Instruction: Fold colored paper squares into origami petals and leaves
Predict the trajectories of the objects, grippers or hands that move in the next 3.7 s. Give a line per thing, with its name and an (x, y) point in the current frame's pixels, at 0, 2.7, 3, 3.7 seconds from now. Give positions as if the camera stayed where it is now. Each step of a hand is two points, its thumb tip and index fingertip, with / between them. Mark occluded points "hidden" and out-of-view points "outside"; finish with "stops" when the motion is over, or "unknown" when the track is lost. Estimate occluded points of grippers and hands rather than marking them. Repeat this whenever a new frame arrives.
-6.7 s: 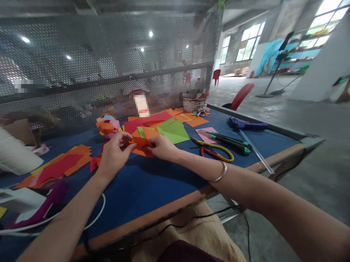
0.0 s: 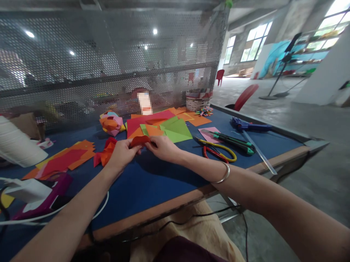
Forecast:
folded orange paper petal: (140, 141) (111, 153) (112, 151) hidden
right hand: (142, 147)/(145, 145) (120, 158)/(123, 153) (115, 157)/(118, 150) (156, 133)/(159, 130)

